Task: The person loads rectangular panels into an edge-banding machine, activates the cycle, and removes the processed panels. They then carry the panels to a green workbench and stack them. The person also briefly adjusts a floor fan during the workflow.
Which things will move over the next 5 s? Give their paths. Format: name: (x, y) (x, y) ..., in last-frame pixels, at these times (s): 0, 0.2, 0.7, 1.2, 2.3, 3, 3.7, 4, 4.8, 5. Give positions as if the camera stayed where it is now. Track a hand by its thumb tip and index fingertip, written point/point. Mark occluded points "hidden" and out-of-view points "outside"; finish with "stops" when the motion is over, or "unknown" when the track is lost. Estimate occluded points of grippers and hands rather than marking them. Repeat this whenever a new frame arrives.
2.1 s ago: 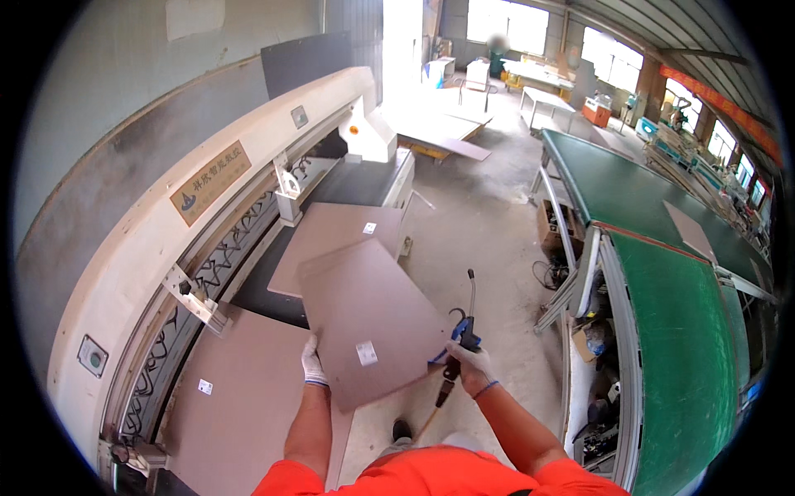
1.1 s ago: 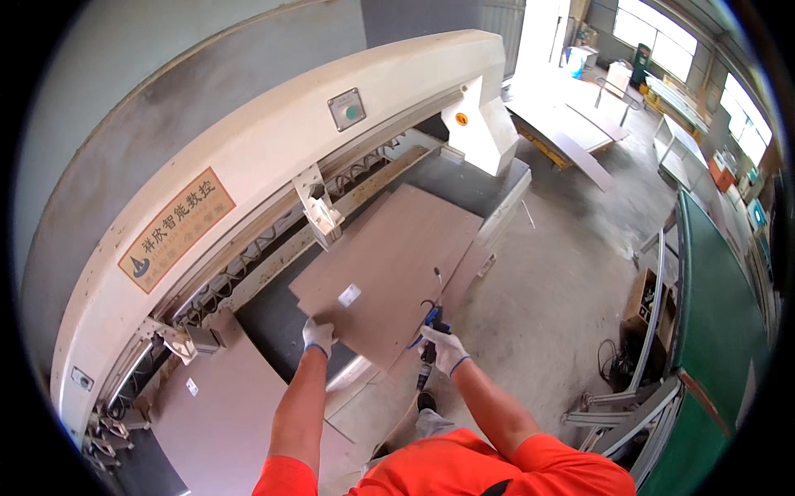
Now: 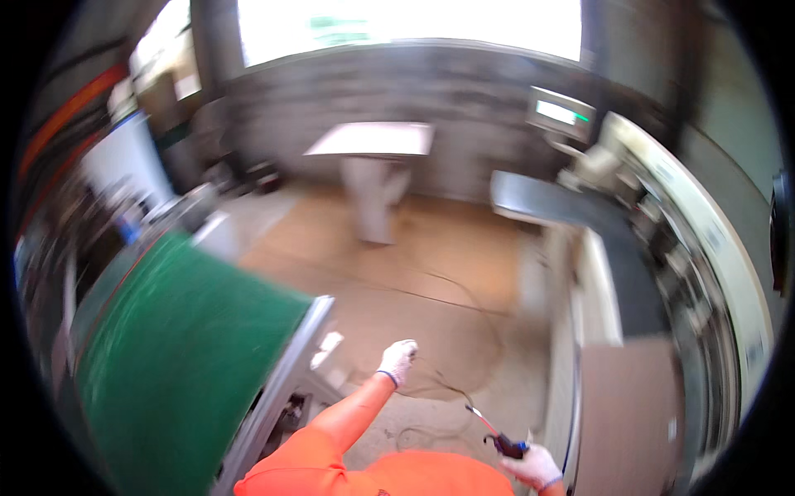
blue air blow gun: (504, 444) (483, 410) (411, 353) (320, 438) (389, 373) (404, 281) (387, 196) (371, 182) (348, 151) (356, 150)
left hand: (421, 342)/(423, 341) (373, 332)/(378, 335) (301, 375)/(299, 373) (211, 471)/(199, 471) (202, 495)/outside (228, 353)/(214, 361) (227, 306)/(215, 311) (211, 319)/(205, 329) (271, 161)/(267, 161) (332, 146)/(336, 139)
right hand: (501, 463)/(507, 457) (488, 421)/(490, 419) (423, 360)/(426, 363) (330, 448)/(326, 444) (395, 384)/(397, 376) (404, 289)/(407, 290) (381, 200)/(386, 203) (365, 184)/(368, 188) (346, 149)/(345, 154) (360, 148)/(356, 150)

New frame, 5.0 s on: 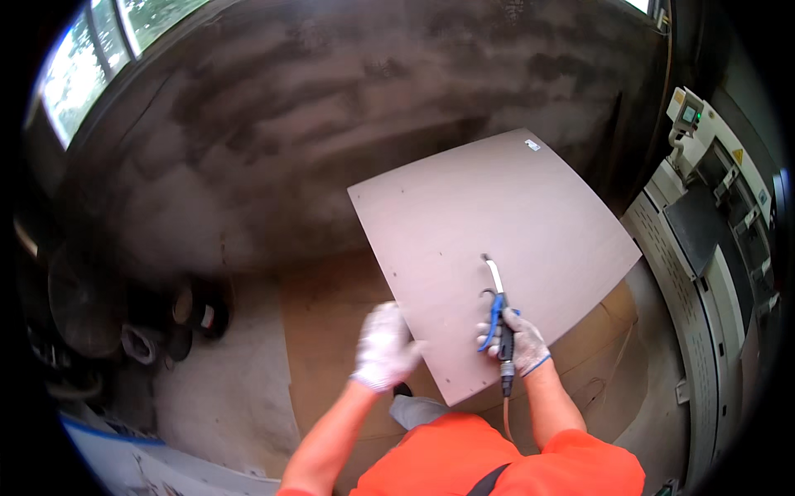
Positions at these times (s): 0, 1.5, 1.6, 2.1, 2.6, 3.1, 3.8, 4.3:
blue air blow gun: (501, 320) (485, 252) (484, 253) (477, 307) (478, 325) (481, 322) (380, 486) hidden
left hand: (417, 341)/(395, 308) outside outside outside (419, 82)/(426, 66) (527, 185)/(535, 169) (401, 368)/(431, 366) outside
right hand: (509, 309)/(494, 316) (493, 247)/(483, 249) (492, 249)/(482, 250) (487, 306)/(480, 304) (489, 324)/(480, 321) (489, 326)/(479, 323) (381, 495)/(389, 486) unknown

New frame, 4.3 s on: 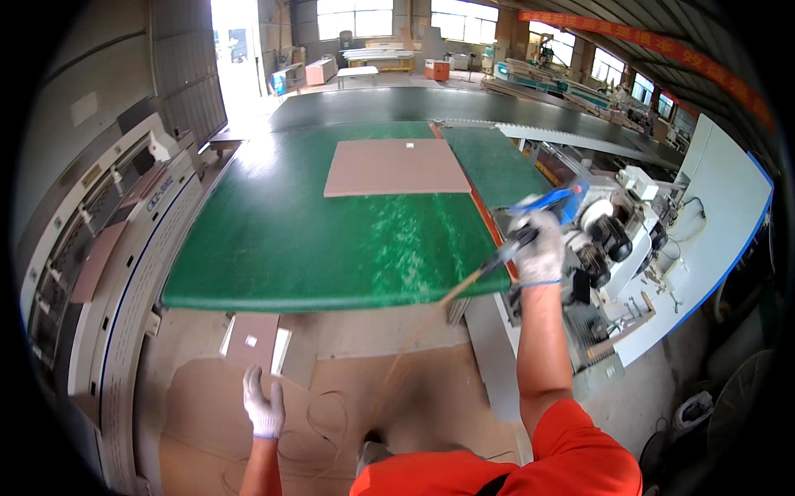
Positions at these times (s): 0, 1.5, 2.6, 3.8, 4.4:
blue air blow gun: (532, 223) (446, 190) (258, 416) (502, 196) (533, 203)
large pinkish-brown panel: (396, 167) (383, 168) outside hidden hidden
large pinkish-brown panel: hidden (546, 150) hidden (496, 207) (464, 211)
left hand: (279, 386)/(262, 370) (298, 209)/(293, 219) outside (345, 353)/(344, 360) (419, 254)/(406, 258)
right hand: (522, 217)/(523, 210) (442, 194)/(446, 197) (272, 426)/(270, 425) (493, 202)/(494, 203) (535, 206)/(538, 211)

